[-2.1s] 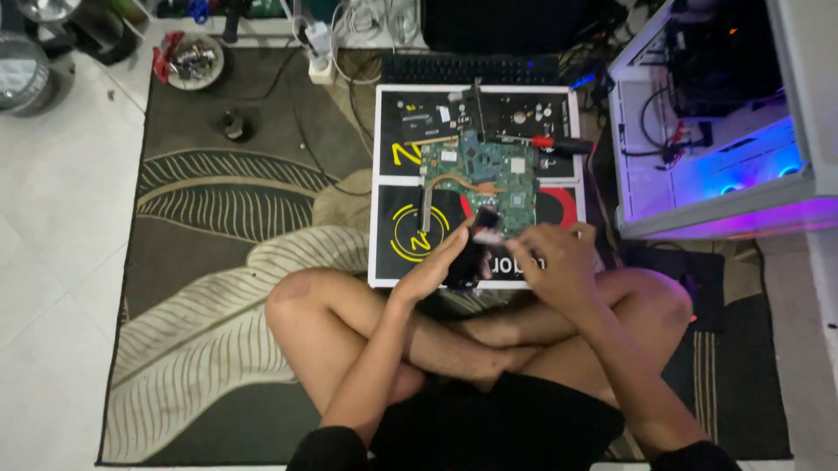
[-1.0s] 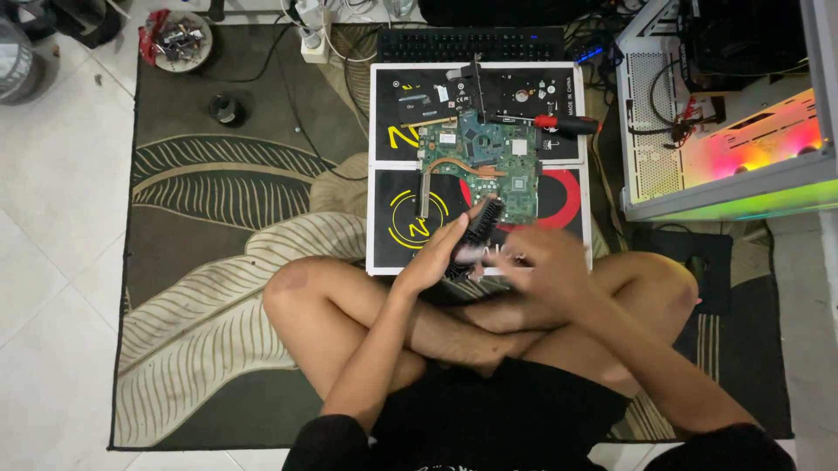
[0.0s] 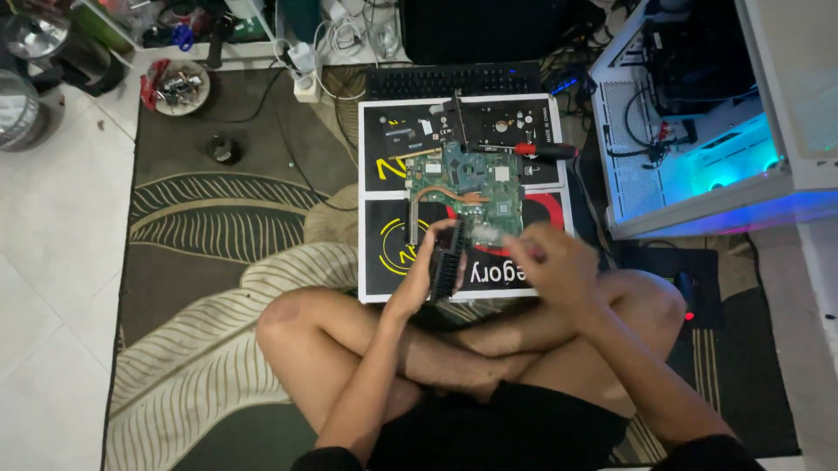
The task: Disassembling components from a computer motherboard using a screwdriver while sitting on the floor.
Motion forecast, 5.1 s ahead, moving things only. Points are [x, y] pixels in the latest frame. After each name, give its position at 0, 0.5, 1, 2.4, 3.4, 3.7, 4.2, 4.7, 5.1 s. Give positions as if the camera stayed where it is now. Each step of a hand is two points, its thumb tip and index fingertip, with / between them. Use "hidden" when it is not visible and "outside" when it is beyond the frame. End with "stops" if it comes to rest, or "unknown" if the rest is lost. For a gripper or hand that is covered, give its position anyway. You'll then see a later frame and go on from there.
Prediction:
black finned heatsink: [446, 263] [459, 249] [463, 256] [455, 253] [455, 254] [458, 257] [459, 255] [455, 260] [460, 253]
pink and white toothbrush: [511, 242] [487, 289] [500, 253] [475, 290] [506, 244] [503, 253] [485, 282] [502, 250] [476, 283]
left hand: [428, 231]/[451, 220] [447, 234]/[455, 217] [451, 236]/[465, 221] [442, 234]/[459, 220] [446, 231]/[461, 216] stops
right hand: [507, 248]/[524, 247] [482, 307]/[499, 288] [495, 254]/[508, 262] [484, 297]/[484, 295] [518, 250]/[502, 248] [514, 262]/[504, 253] [495, 290]/[491, 284] [507, 256]/[507, 252] [476, 289]/[482, 287]

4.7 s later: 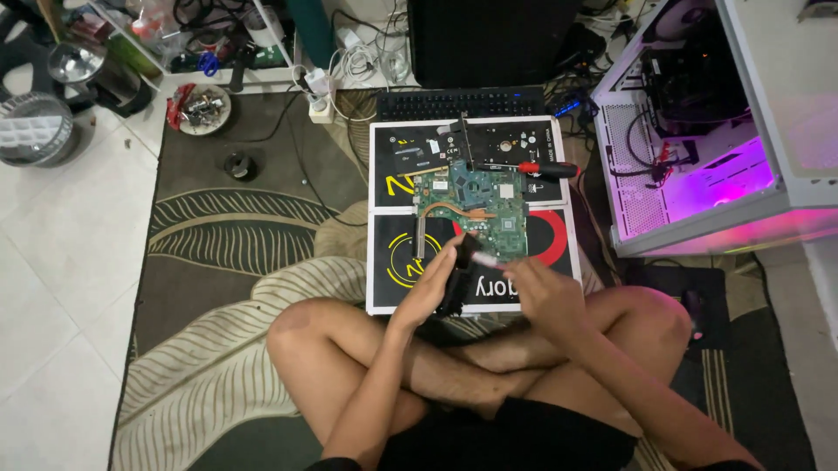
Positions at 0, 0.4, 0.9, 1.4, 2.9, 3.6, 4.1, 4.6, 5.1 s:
black finned heatsink: [460, 275] [464, 269] [460, 276] [457, 272] [468, 244] [466, 265] stops
pink and white toothbrush: [505, 267] [479, 298] [502, 265] [489, 295] [544, 239] [503, 277] [507, 269] [509, 270] [506, 276]
left hand: [455, 250]/[472, 234] [455, 249]/[468, 233] [451, 252]/[467, 240] [446, 251]/[463, 237] [491, 245]/[490, 216] [489, 263]/[487, 250] stops
right hand: [510, 272]/[510, 268] [480, 304]/[485, 303] [503, 275]/[500, 272] [494, 299]/[501, 297] [542, 251]/[545, 238] [513, 299]/[502, 278] [520, 294]/[509, 270] [523, 295]/[512, 272] [517, 301]/[508, 278]

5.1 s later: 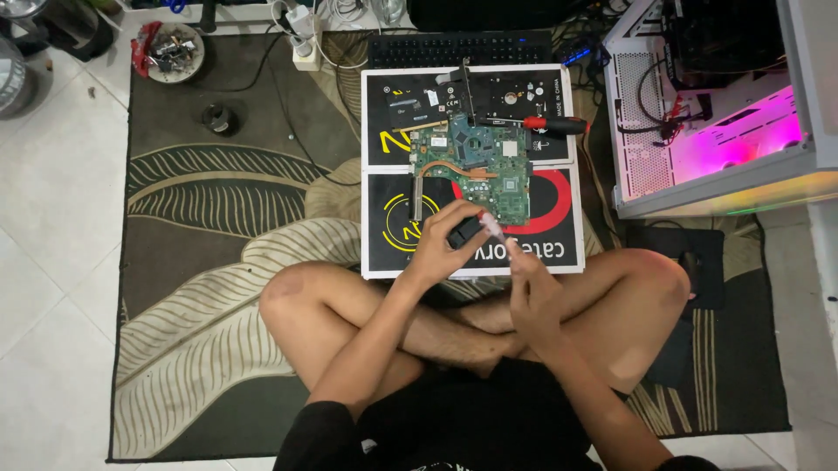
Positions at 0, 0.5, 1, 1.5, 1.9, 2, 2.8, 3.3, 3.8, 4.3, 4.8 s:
pink and white toothbrush: [505, 241] [501, 248] [556, 215] [563, 219] [552, 222] [549, 231] [495, 262] [525, 231] [515, 227] [519, 216] [505, 227]
left hand: [488, 229]/[488, 219] [488, 231]/[487, 216] [486, 249]/[472, 211] [461, 215]/[475, 206] [459, 204]/[480, 195] [462, 205]/[482, 194] [471, 198]/[478, 193] [479, 199]/[483, 197] [463, 193]/[489, 226] [471, 197]/[467, 196] [442, 193]/[484, 192]
right hand: [516, 266]/[508, 243] [509, 271]/[500, 251] [561, 233]/[556, 224] [571, 234]/[564, 224] [554, 232]/[547, 228] [543, 240]/[543, 229] [501, 258]/[507, 248] [526, 227]/[539, 219] [512, 230]/[537, 231] [513, 219]/[538, 219] [492, 227]/[523, 209]

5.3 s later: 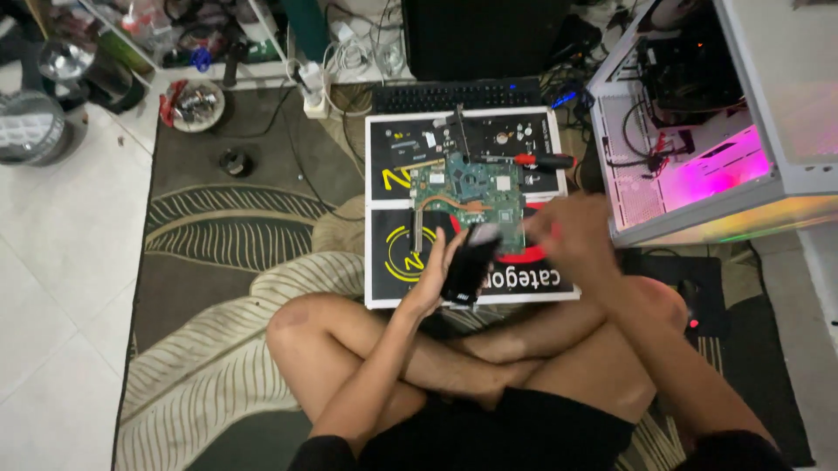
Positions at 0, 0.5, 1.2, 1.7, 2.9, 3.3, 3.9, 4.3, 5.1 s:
pink and white toothbrush: [517, 229] [496, 279] [505, 265] [536, 222] [540, 228] [512, 239] [503, 269] [485, 292] [520, 234]
left hand: [441, 224]/[474, 223] [476, 232]/[488, 223] [472, 236]/[488, 233] [459, 227]/[483, 229] [465, 238]/[468, 237] [454, 237]/[475, 251] [453, 231]/[473, 242] [464, 233]/[477, 230] [464, 238]/[477, 233]
right hand: [522, 232]/[536, 229] [493, 276]/[509, 265] [505, 262]/[524, 262] [550, 223]/[555, 224] [541, 226]/[556, 219] [510, 237]/[533, 233] [503, 267]/[524, 257] [474, 297]/[497, 278] [521, 230]/[543, 227]

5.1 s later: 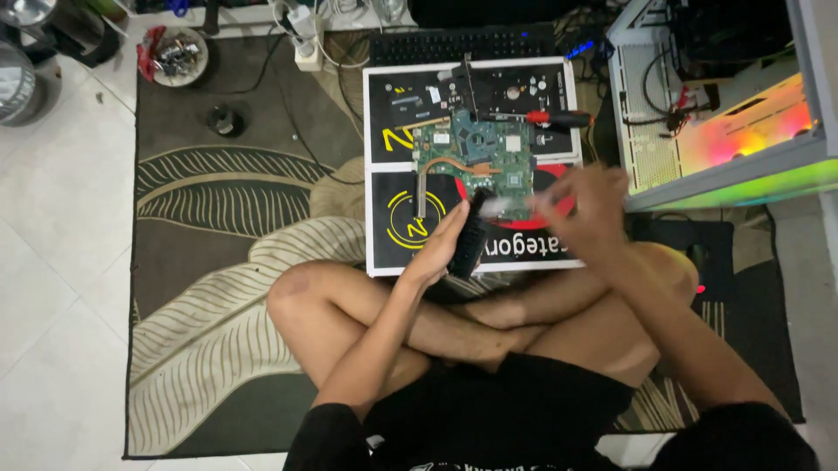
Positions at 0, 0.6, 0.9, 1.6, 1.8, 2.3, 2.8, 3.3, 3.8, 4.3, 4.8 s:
black finned heatsink: [471, 234] [474, 238] [473, 232] [476, 235] [481, 232] [474, 232] [472, 227] [481, 209] stops
pink and white toothbrush: [528, 203] [512, 230] [502, 245] [519, 216] [504, 245] [535, 187] [562, 161] [539, 189] stops
left hand: [469, 207]/[481, 202] [469, 207]/[472, 204] [471, 203]/[474, 199] [473, 205]/[475, 200] [474, 203]/[477, 198] [472, 198]/[475, 191] [465, 197]/[470, 191] [486, 213]/[475, 184] [494, 219]/[484, 186] [484, 197]/[483, 182] [493, 215]/[486, 191]
right hand: [529, 199]/[553, 195] [512, 236]/[531, 231] [500, 251]/[519, 235] [513, 215]/[541, 208] [498, 247]/[524, 237] [530, 187]/[562, 182] [579, 163]/[587, 168] [544, 198]/[542, 191] stops

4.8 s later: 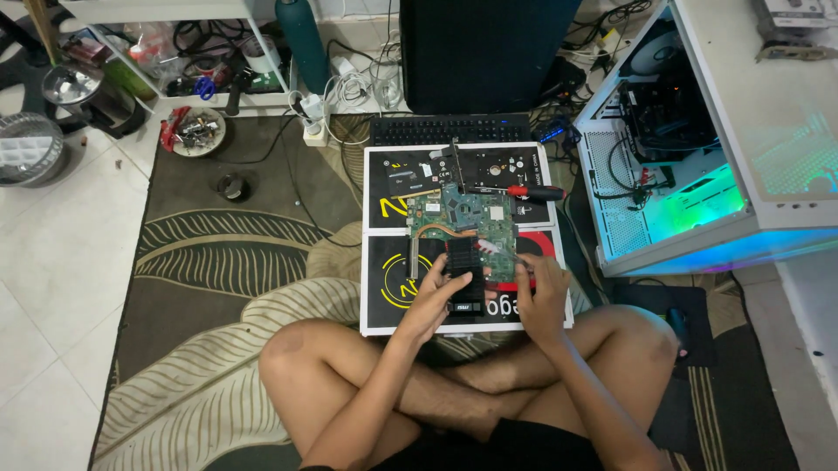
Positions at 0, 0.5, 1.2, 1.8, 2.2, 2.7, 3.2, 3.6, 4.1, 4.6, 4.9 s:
left hand: [474, 277]/[467, 255] [468, 270]/[466, 255] [467, 273]/[463, 256] [465, 276]/[464, 252] [464, 275]/[462, 248] [458, 283]/[463, 251] stops

